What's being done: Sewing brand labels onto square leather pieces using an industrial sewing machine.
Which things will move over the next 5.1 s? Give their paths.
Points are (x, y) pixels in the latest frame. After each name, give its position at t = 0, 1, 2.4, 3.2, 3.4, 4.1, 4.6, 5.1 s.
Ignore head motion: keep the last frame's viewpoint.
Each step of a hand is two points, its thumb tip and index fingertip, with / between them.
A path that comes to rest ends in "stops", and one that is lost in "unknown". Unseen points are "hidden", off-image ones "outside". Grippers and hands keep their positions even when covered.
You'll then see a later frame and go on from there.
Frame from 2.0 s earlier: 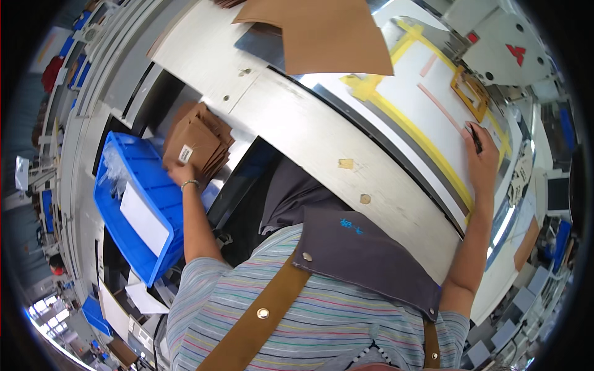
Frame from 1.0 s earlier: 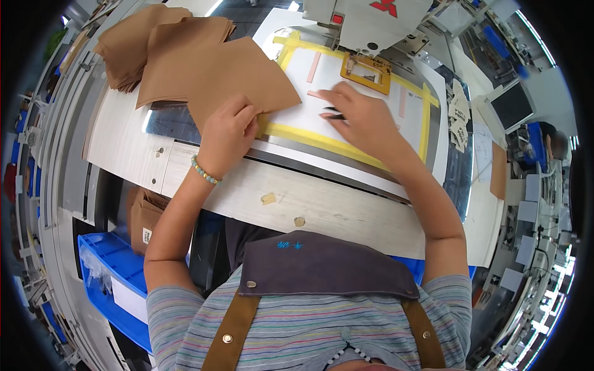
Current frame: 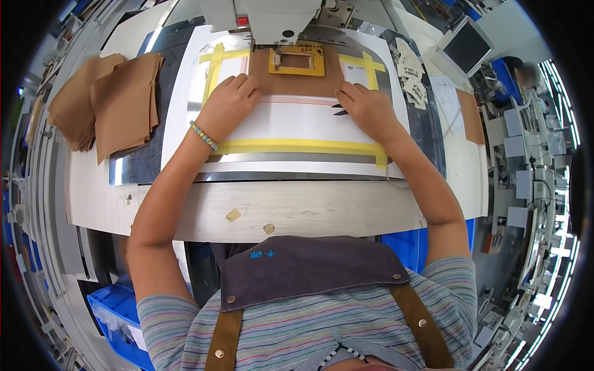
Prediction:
black thread snips: (342, 109) (348, 130) (346, 133) (348, 124) (425, 86) (429, 73) (294, 80) (297, 82)
brown leather piece: (295, 72) (297, 74) (294, 71) (309, 72) stops
white brand label: hidden hidden hidden hidden hidden (421, 72) (289, 64) (290, 62)
left hand: (247, 100)/(252, 92) (240, 115)/(253, 93) (242, 119)/(246, 82) (234, 120)/(249, 91) (235, 119)/(248, 92) (232, 124)/(241, 94) (264, 116)/(277, 92) (275, 89)/(283, 71)
right hand: (350, 103)/(347, 101) (348, 122)/(334, 100) (347, 123)/(332, 106) (355, 115)/(337, 95) (420, 87)/(417, 75) (421, 75)/(423, 72) (305, 74)/(297, 68) (306, 79)/(299, 73)

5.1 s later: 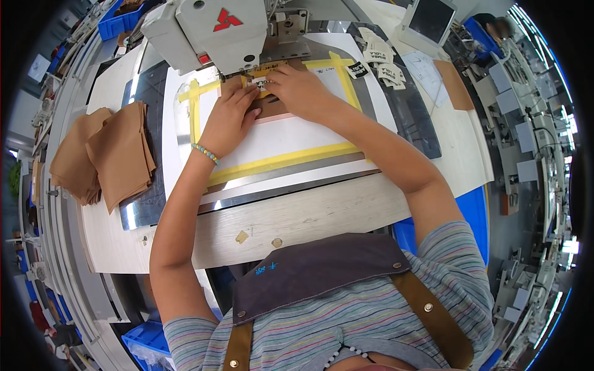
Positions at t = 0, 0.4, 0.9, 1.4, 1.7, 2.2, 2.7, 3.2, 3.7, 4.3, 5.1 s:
black thread snips: (273, 98) (276, 98) (274, 96) (294, 85) (308, 79) (332, 68) (338, 69) (333, 73) (335, 73) (332, 76) (311, 80)
white brand label: (261, 83) (259, 84) (259, 84) (259, 83) (259, 75) (267, 73) (257, 80) (256, 83) (262, 82) (275, 76) (275, 76)
left hand: (254, 111)/(257, 92) (252, 109)/(253, 90) (232, 127)/(233, 110) (230, 131)/(234, 115) (227, 133)/(231, 116) (233, 117)/(237, 94) (250, 111)/(248, 86) (245, 108)/(246, 91) (245, 107)/(246, 91) (221, 93)/(221, 80) (221, 103)/(208, 94)
right hand: (281, 93)/(273, 90) (280, 96)/(259, 89) (280, 94)/(259, 90) (282, 93)/(258, 92) (281, 85)/(258, 82) (327, 71)/(314, 60) (331, 65)/(322, 56) (326, 68)/(317, 62) (326, 68)/(318, 62) (327, 72)/(316, 64) (305, 77)/(295, 74)

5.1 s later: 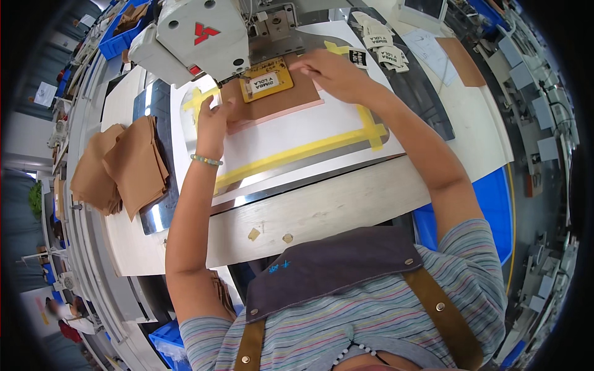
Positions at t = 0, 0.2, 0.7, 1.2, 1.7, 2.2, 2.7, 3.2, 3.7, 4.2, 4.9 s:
black thread snips: (313, 72) (283, 85) (305, 79) (280, 132) (249, 104) (318, 78) (323, 79) (323, 87) (318, 93) (316, 89) (264, 139)
brown leather piece: (269, 93) (271, 90) (255, 102) (244, 112) (198, 168) (133, 246) (197, 301) (162, 300) (162, 300) (162, 300) hidden
brown leather piece: hidden hidden hidden hidden (138, 162) (138, 162) (138, 162) (138, 162) (136, 165) (136, 152) (210, 119)
white brand label: (264, 83) (268, 80) (259, 97) (250, 115) (198, 151) (134, 226) (199, 303) hidden hidden hidden hidden
left hand: (229, 105)/(216, 97) (240, 94)/(226, 93) (248, 113)/(250, 111) (231, 130)/(237, 129) (181, 186)/(185, 178) (128, 253)/(117, 248) (205, 316)/(193, 324) (148, 249)/(134, 246) (165, 179)/(160, 173) (138, 141)/(138, 136) (211, 168)/(209, 160)
right hand: (306, 70)/(297, 68) (286, 82)/(272, 79) (303, 84)/(293, 72) (282, 133)/(278, 125) (248, 108)/(253, 102) (306, 86)/(306, 74) (309, 87)/(308, 77) (311, 96)/(310, 85) (308, 100)/(306, 88) (302, 99)/(300, 84) (267, 128)/(263, 129)

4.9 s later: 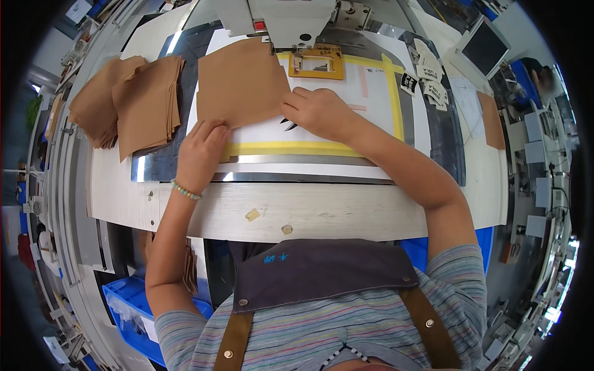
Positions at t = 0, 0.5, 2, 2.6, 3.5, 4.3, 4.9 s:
black thread snips: (290, 123) (345, 103) (362, 125) (365, 125) (365, 122) (369, 84) (340, 50)
brown leather piece: (241, 83) (301, 73) (314, 77) (316, 77) (319, 78) stops
white brand label: (408, 83) (408, 83) (408, 83) (408, 83) (408, 83) (318, 99) (316, 68)
left hand: (224, 134)/(226, 125) (260, 103)/(268, 94) (264, 120)/(269, 100) (264, 121)/(273, 98) (260, 120)/(268, 96) (304, 98)/(307, 88) (288, 89)/(287, 73)
right hand: (296, 113)/(293, 112) (351, 97)/(347, 95) (363, 124)/(355, 101) (359, 122)/(356, 101) (366, 118)/(360, 96) (335, 98)/(329, 87) (325, 61)/(326, 60)

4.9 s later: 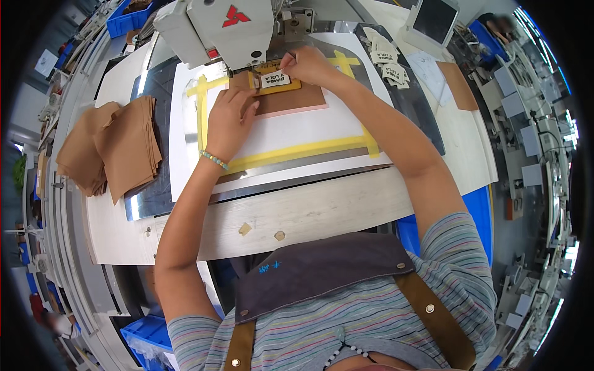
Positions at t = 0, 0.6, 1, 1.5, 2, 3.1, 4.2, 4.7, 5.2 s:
white brand label: (275, 80) (273, 81) (267, 81) (269, 79) (271, 76) (275, 70) (272, 75) (273, 64) (289, 69)
left hand: (252, 106)/(248, 91) (262, 103)/(263, 85) (253, 98)/(258, 87) (230, 110)/(235, 98) (231, 111)/(235, 100) (253, 104)/(255, 85) (249, 103)/(251, 90) (245, 94)/(248, 81) (220, 99)/(211, 88)
right hand: (282, 71)/(283, 70) (293, 74)/(285, 73) (288, 87)/(272, 84) (288, 86)/(268, 84) (287, 84)/(268, 84) (295, 81)/(279, 74) (341, 68)/(331, 64) (338, 68)/(329, 65) (329, 75)/(322, 73)

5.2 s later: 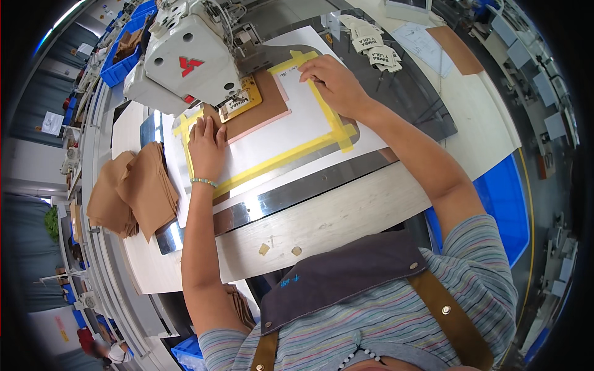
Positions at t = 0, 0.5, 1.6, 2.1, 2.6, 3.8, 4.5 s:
black thread snips: hidden hidden (285, 125) (273, 115) hidden (322, 91) (319, 100)
brown leather piece: (247, 108) (260, 112) (251, 116) (204, 171) (207, 196) (207, 310) (207, 310)
white brand label: (237, 102) (237, 102) (252, 108) (202, 169) (198, 195) (217, 320) hidden
left hand: (221, 128)/(209, 119) (231, 123)/(227, 120) (227, 124)/(232, 118) (189, 189)/(190, 176) (182, 217)/(181, 208) (199, 311)/(187, 316) (159, 213)/(157, 209)
right hand: (313, 80)/(306, 80) (285, 99)/(281, 100) (285, 125)/(283, 117) (265, 128)/(268, 114) (247, 136)/(249, 128) (313, 100)/(310, 91) (308, 108)/(303, 97)

